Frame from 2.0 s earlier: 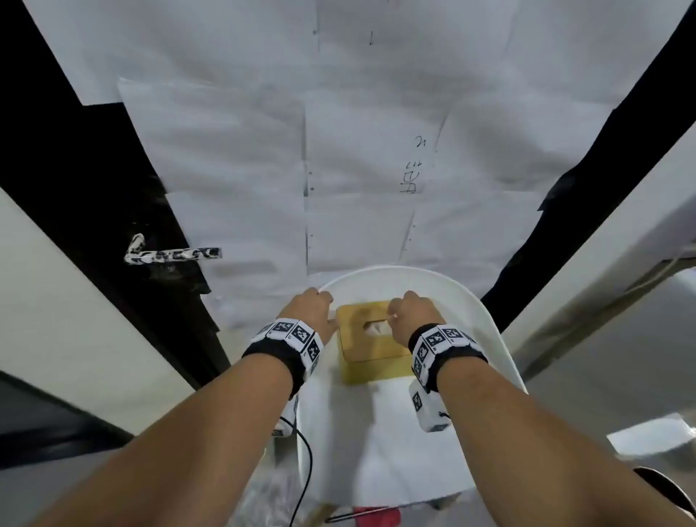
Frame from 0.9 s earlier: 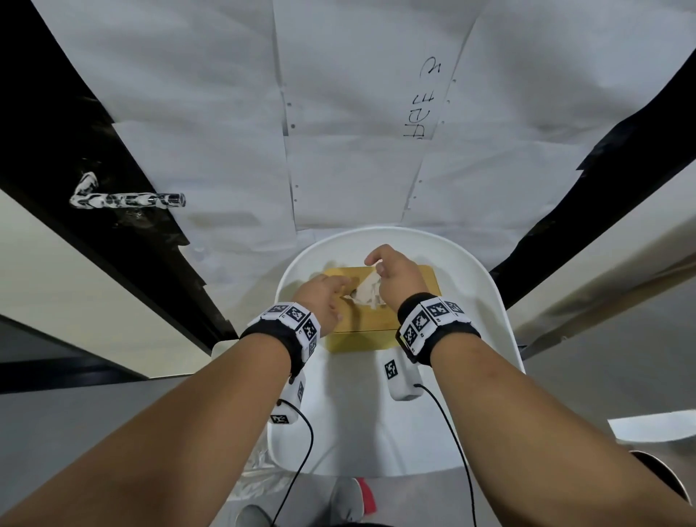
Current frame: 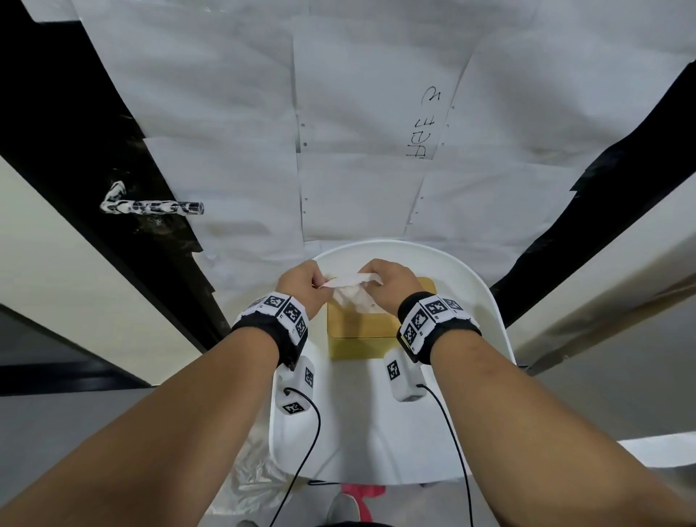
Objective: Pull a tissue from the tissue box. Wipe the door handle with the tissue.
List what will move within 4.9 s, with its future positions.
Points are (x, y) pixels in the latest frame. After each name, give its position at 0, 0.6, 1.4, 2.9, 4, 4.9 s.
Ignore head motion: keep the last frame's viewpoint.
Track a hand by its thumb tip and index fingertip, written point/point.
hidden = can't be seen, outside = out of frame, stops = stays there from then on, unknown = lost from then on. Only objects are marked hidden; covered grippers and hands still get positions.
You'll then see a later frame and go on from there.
white tissue: (352, 289) (304, 280) (164, 270) (170, 222) (176, 210) (183, 231)
left hand: (328, 289)/(320, 288) (276, 261)/(276, 274) (127, 257)/(138, 256) (13, 142)/outside (10, 139)/outside (9, 140)/outside
right hand: (367, 280)/(360, 279) (323, 267)/(319, 266) (173, 242)/(175, 263) (167, 184)/(178, 189) (190, 202)/(189, 202) (200, 229)/(187, 235)

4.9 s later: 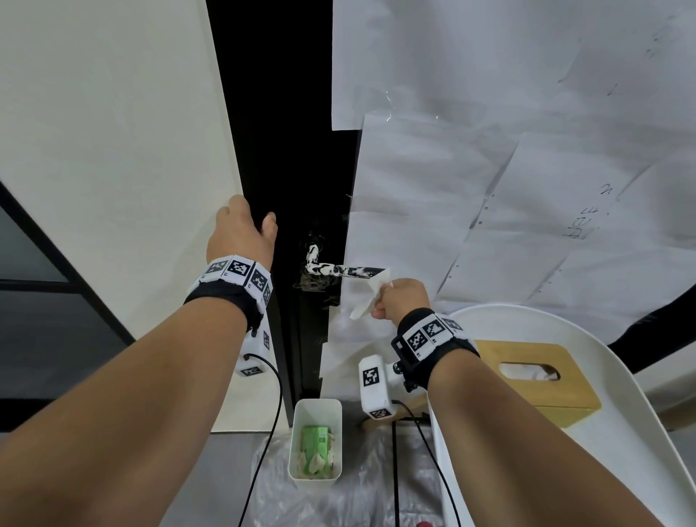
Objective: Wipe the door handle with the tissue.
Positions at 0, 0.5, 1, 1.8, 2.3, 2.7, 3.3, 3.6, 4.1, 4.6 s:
white tissue: (372, 292) (375, 267) (353, 277) (350, 274) (346, 272) (363, 267) (365, 260) (357, 268) (385, 253) (390, 270)
right hand: (381, 291)/(377, 297) (393, 267)/(386, 268) (377, 280)/(362, 276) (370, 269)/(356, 273) (367, 273)/(351, 263) (380, 263)/(374, 271) (386, 260)/(375, 264) (379, 271)/(362, 273) (391, 255)/(387, 256) (394, 275)/(384, 268)

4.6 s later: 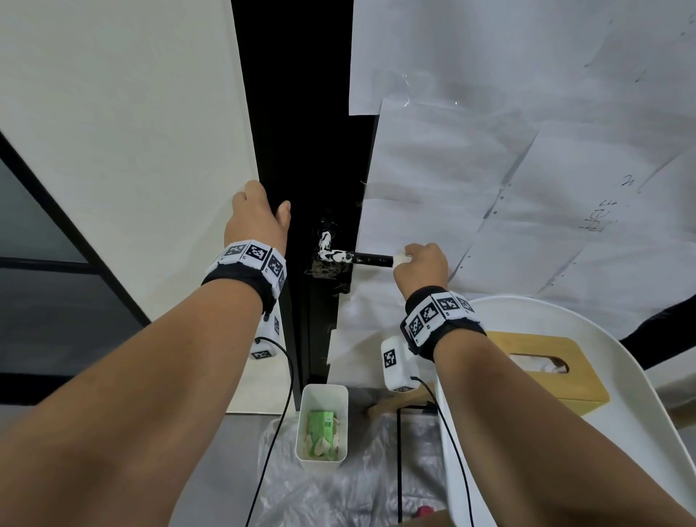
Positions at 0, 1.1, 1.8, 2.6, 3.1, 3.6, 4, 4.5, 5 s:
white tissue: (401, 259) (398, 240) (412, 238) (383, 258) (360, 253) (334, 259) (344, 258) (340, 281) (370, 275)
right hand: (405, 264)/(396, 256) (398, 242)/(397, 232) (416, 242)/(416, 239) (388, 256)/(389, 255) (371, 254)/(361, 243) (352, 260)/(339, 250) (360, 260)/(345, 248) (356, 278)/(342, 274) (376, 279)/(369, 269)

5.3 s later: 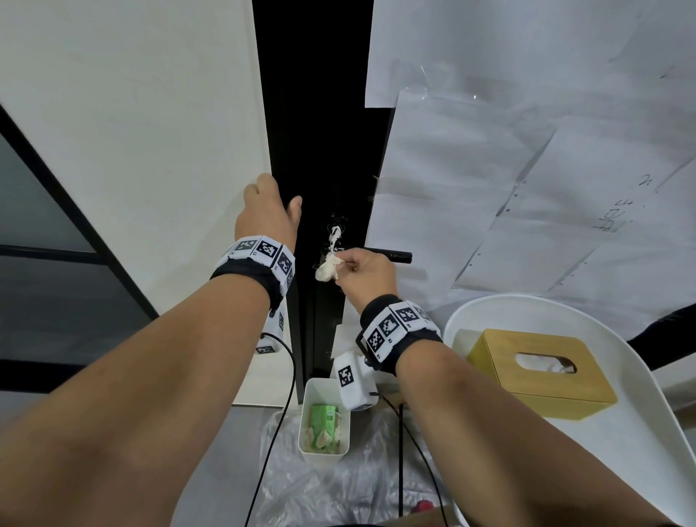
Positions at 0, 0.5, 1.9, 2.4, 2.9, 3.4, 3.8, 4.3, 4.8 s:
white tissue: (328, 267) (382, 255) (325, 270) (352, 237) (336, 232) (343, 228) (350, 233) (354, 241) (356, 232)
left hand: (293, 196)/(270, 198) (294, 197)/(271, 197) (296, 197)/(270, 197) (314, 222)/(310, 213) (319, 231)/(316, 232) (310, 220)/(308, 219) (342, 236)/(336, 231) (337, 239)/(336, 241) (329, 238)/(332, 235)
right hand: (342, 267)/(330, 257) (398, 263)/(382, 247) (341, 277)/(325, 269) (367, 242)/(358, 227) (347, 234)/(343, 223) (380, 221)/(368, 225) (365, 223)/(354, 227) (362, 216)/(356, 232) (364, 230)/(369, 211)

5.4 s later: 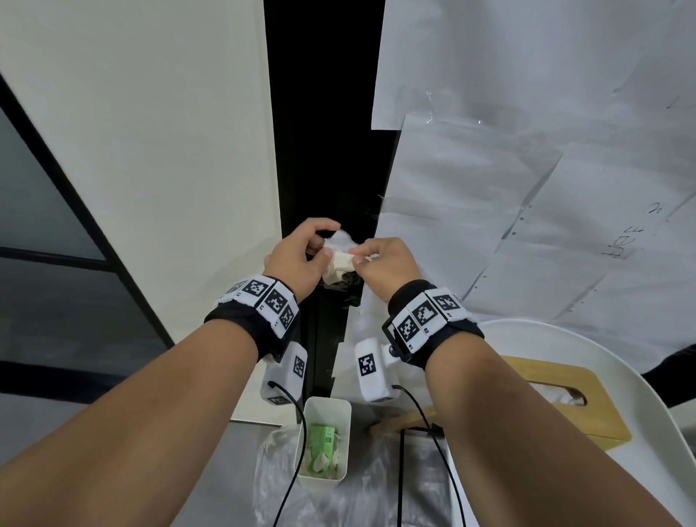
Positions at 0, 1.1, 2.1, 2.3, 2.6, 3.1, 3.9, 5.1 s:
white tissue: (339, 260) (339, 280) (343, 272) (338, 263) (338, 252) (340, 250) (350, 249) (343, 246)
left hand: (332, 249)/(341, 230) (325, 266)/(327, 269) (340, 241)/(332, 246) (334, 245)/(338, 247) (347, 249)/(330, 260) (328, 248)/(338, 241) (335, 238)/(345, 237) (340, 240)/(340, 244)
right hand: (357, 256)/(349, 255) (386, 270)/(377, 260) (387, 278)/(380, 270) stops

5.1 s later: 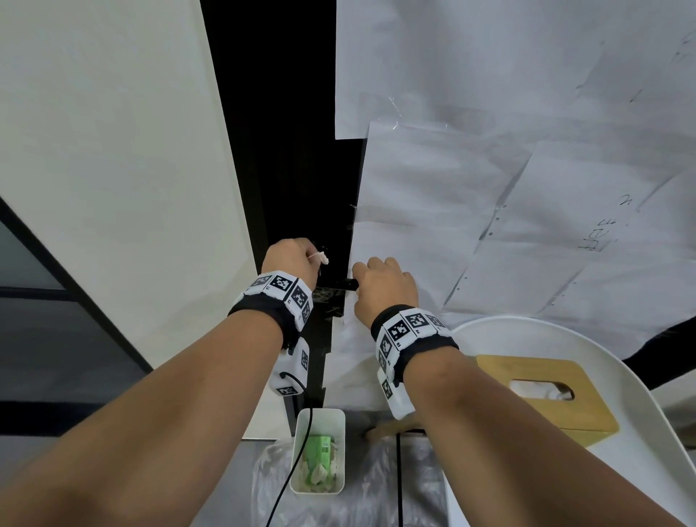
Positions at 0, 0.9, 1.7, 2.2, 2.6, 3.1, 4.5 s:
white tissue: (320, 259) (326, 270) (319, 261) (324, 260) (328, 268) (308, 262) (320, 275)
left hand: (316, 253)/(316, 257) (319, 261)/(324, 261) (321, 259)/(310, 265) (315, 252)/(316, 251) (317, 266)/(321, 260) (295, 253)/(297, 249) (314, 264)/(319, 279)

